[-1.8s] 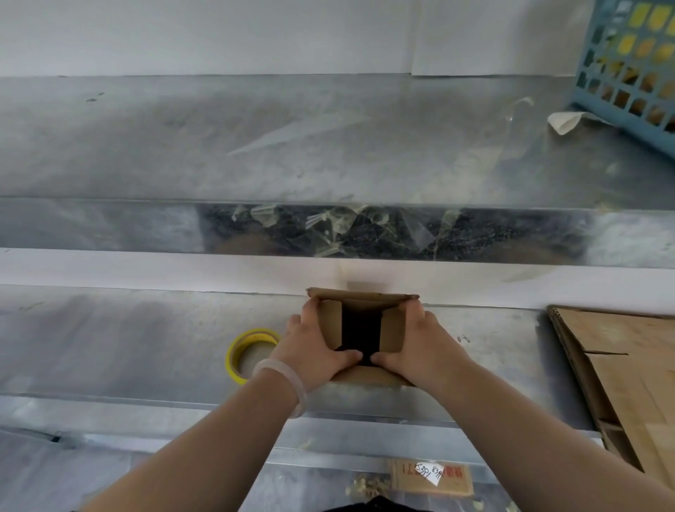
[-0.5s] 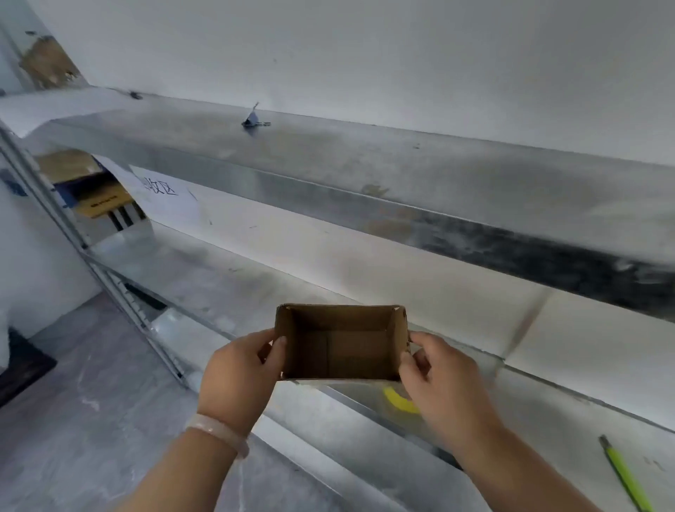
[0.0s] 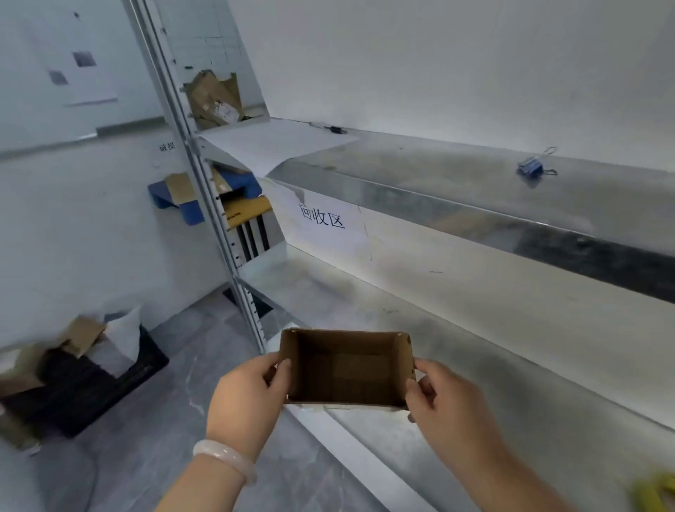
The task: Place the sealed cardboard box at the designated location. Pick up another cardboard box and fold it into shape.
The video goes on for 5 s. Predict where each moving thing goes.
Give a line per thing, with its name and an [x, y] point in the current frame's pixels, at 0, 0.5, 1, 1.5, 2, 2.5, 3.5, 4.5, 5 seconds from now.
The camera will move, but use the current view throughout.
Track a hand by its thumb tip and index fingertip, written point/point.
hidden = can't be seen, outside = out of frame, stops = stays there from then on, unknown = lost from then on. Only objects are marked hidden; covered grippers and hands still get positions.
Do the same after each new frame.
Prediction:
small open cardboard box: [346, 368] [263, 273] [246, 240] [239, 234] [229, 214] [241, 224] hidden hidden hidden
left hand: [283, 360]/[294, 358] [229, 275]/[234, 278] [230, 254]/[234, 254] [223, 264]/[227, 263] [232, 256]/[249, 241] [315, 301]/[341, 282] unknown
right hand: [406, 379]/[400, 356] [308, 280]/[307, 277] [287, 248]/[297, 241] [264, 255]/[283, 250] [264, 244]/[283, 241] [318, 316]/[361, 309] unknown

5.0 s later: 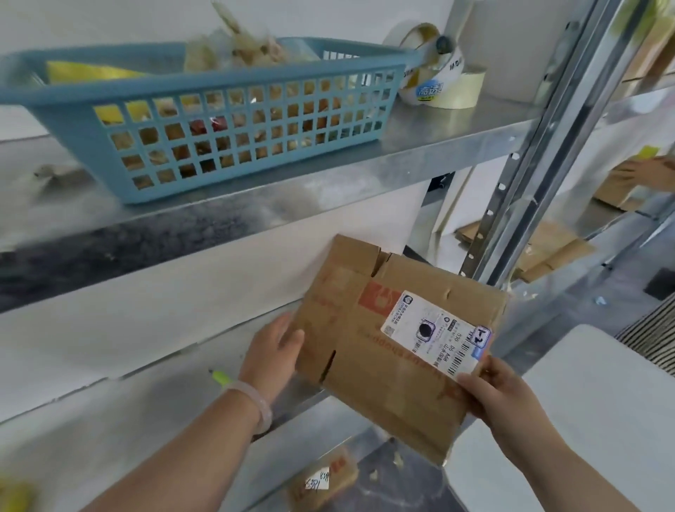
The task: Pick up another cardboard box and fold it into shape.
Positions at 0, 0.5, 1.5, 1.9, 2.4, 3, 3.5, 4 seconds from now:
cardboard box with red print and white shipping label: [395, 340] [219, 368] [59, 432] [84, 423] [84, 415] [92, 404] [76, 413] [85, 405]
left hand: [301, 325]/[292, 306] [43, 368]/[94, 354] outside outside outside outside/[5, 367] outside outside/[3, 374]
right hand: [458, 378]/[454, 359] [294, 389]/[290, 357] [111, 384]/[119, 379] [119, 383]/[143, 279] [91, 387]/[99, 333] [104, 404]/[124, 328] [83, 423]/[116, 342] [85, 411]/[123, 331]

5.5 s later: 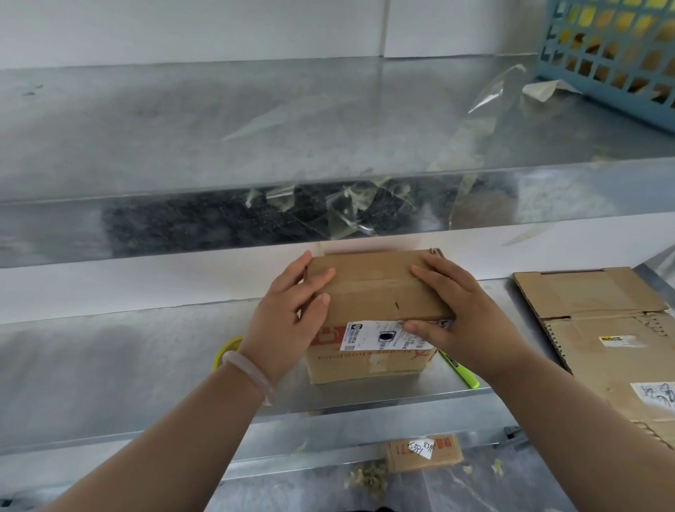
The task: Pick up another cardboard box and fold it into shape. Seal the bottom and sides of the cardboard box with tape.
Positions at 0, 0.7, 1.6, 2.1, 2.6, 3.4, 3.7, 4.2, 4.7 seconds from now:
yellow roll of clear tape: [234, 359] [234, 359] [234, 359] [242, 368] [287, 274] [388, 273] [403, 268] [436, 263] [458, 254]
left hand: [326, 294]/[335, 270] [331, 304]/[335, 269] [325, 306]/[327, 262] [240, 398]/[247, 385] [294, 236]/[296, 268] [403, 249]/[390, 246] [421, 249]/[400, 250] [456, 237]/[413, 237] [450, 231]/[398, 248]
right hand: [405, 323]/[412, 268] [406, 332]/[415, 272] [369, 321]/[380, 266] [370, 317]/[380, 266] [369, 313]/[378, 268] [406, 254]/[409, 264] [420, 250]/[422, 266] [471, 238]/[472, 246] [469, 245]/[467, 251]

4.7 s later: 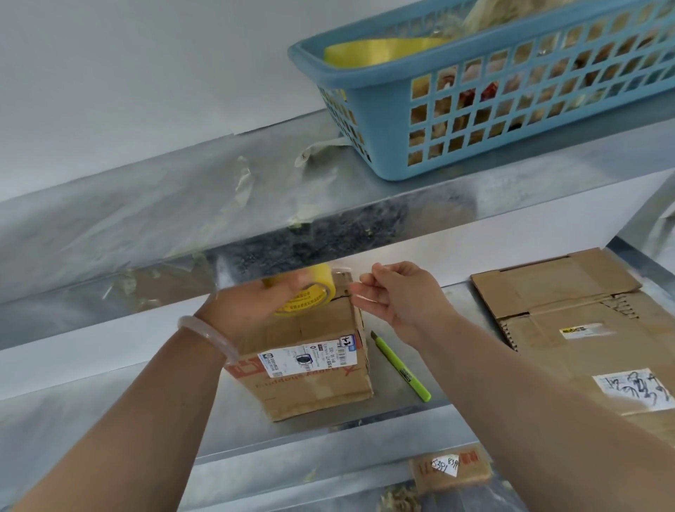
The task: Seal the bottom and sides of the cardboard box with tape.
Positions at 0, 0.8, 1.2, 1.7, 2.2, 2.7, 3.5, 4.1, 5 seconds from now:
cardboard box with red print and white shipping label: [307, 356] [307, 356] [307, 356] [307, 356] [307, 356] [307, 356] [298, 352] [296, 353] [291, 347]
yellow roll of clear tape: [302, 291] [322, 281] [328, 280] [335, 280] [339, 279] [345, 282] [338, 285] [316, 287] [242, 304]
left hand: [313, 267]/[300, 283] [341, 276]/[340, 279] unknown
right hand: [371, 267]/[370, 273] [380, 292]/[375, 295] [380, 296]/[376, 299] [384, 307]/[375, 313] [358, 312]/[358, 324] [358, 321]/[368, 306] [310, 338]/[353, 278] [328, 310]/[340, 259] [326, 312]/[315, 275]

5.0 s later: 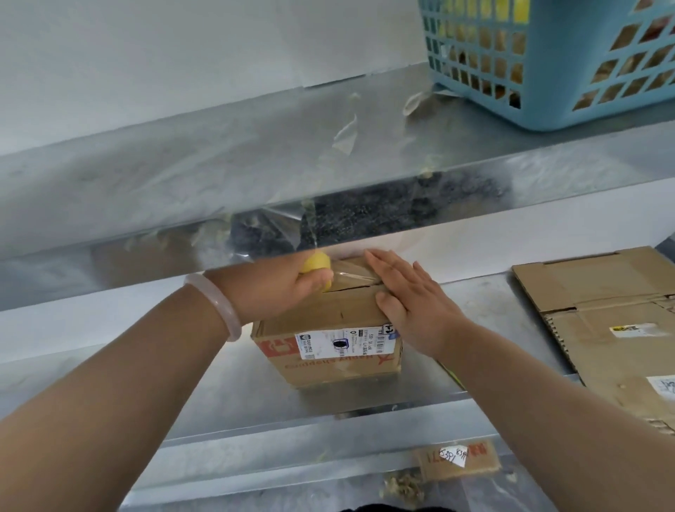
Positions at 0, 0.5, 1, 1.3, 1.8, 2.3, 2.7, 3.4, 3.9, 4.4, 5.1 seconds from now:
cardboard box with red print and white shipping label: [333, 325] [330, 325] [328, 325] [329, 325] [327, 325] [332, 323] [333, 323] [332, 323] [319, 324] stops
yellow roll of clear tape: [315, 270] [280, 273] [258, 278] [231, 300] [244, 314] [247, 314] [253, 311] [251, 311] [250, 314] [247, 315] [222, 330]
left hand: [333, 272]/[356, 255] [299, 283]/[309, 269] [272, 270]/[281, 269] [249, 297]/[261, 271] [252, 318]/[260, 273] [258, 311]/[265, 265] [256, 314]/[258, 277] [262, 309]/[265, 264] [263, 306]/[263, 261] [257, 309]/[262, 264] [231, 322]/[246, 294]
right hand: [381, 290]/[365, 251] [379, 288]/[363, 254] [378, 287]/[361, 257] [377, 287]/[360, 259] [377, 288]/[358, 256] [380, 285]/[378, 241] [396, 266]/[361, 286] [369, 273]/[368, 240] [311, 312]/[317, 267] [260, 342]/[256, 277] [260, 345]/[254, 287]

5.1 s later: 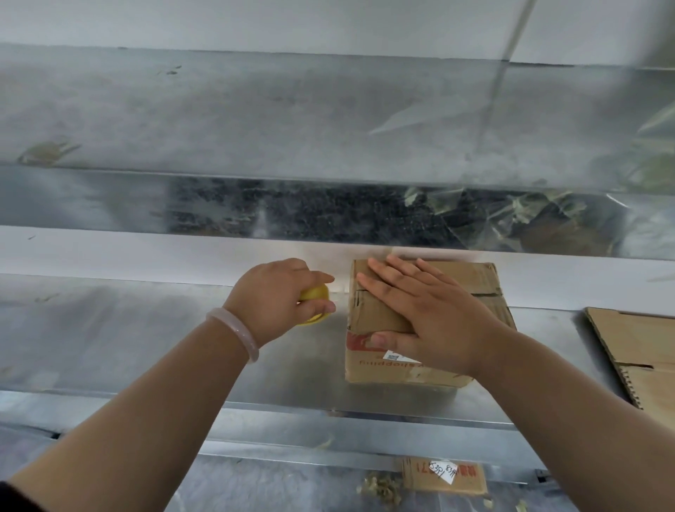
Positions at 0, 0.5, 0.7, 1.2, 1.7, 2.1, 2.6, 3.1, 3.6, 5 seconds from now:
yellow roll of clear tape: [311, 304] [305, 318] [304, 319] [307, 343] [305, 357] [298, 342] [307, 342] [318, 340] [315, 345] [309, 342]
lime green utility knife: [568, 398] [568, 398] [568, 398] [568, 398] [568, 398] [568, 398] [568, 398] [568, 398] [568, 398] [323, 327]
left hand: [334, 300]/[333, 271] [337, 312]/[334, 276] [329, 318]/[323, 278] [315, 322]/[308, 305] [336, 347]/[319, 318] [314, 322]/[312, 300] [323, 322]/[322, 298] [330, 321]/[335, 318] [324, 320]/[337, 318] [326, 321]/[326, 328]
right hand: [371, 334]/[358, 267] [370, 333]/[359, 268] [371, 342]/[356, 277] [371, 352]/[351, 289] [370, 352]/[350, 289] [371, 352]/[351, 288] [371, 352]/[351, 288] [374, 354]/[354, 285] [505, 369]/[520, 349] [342, 373]/[336, 310]

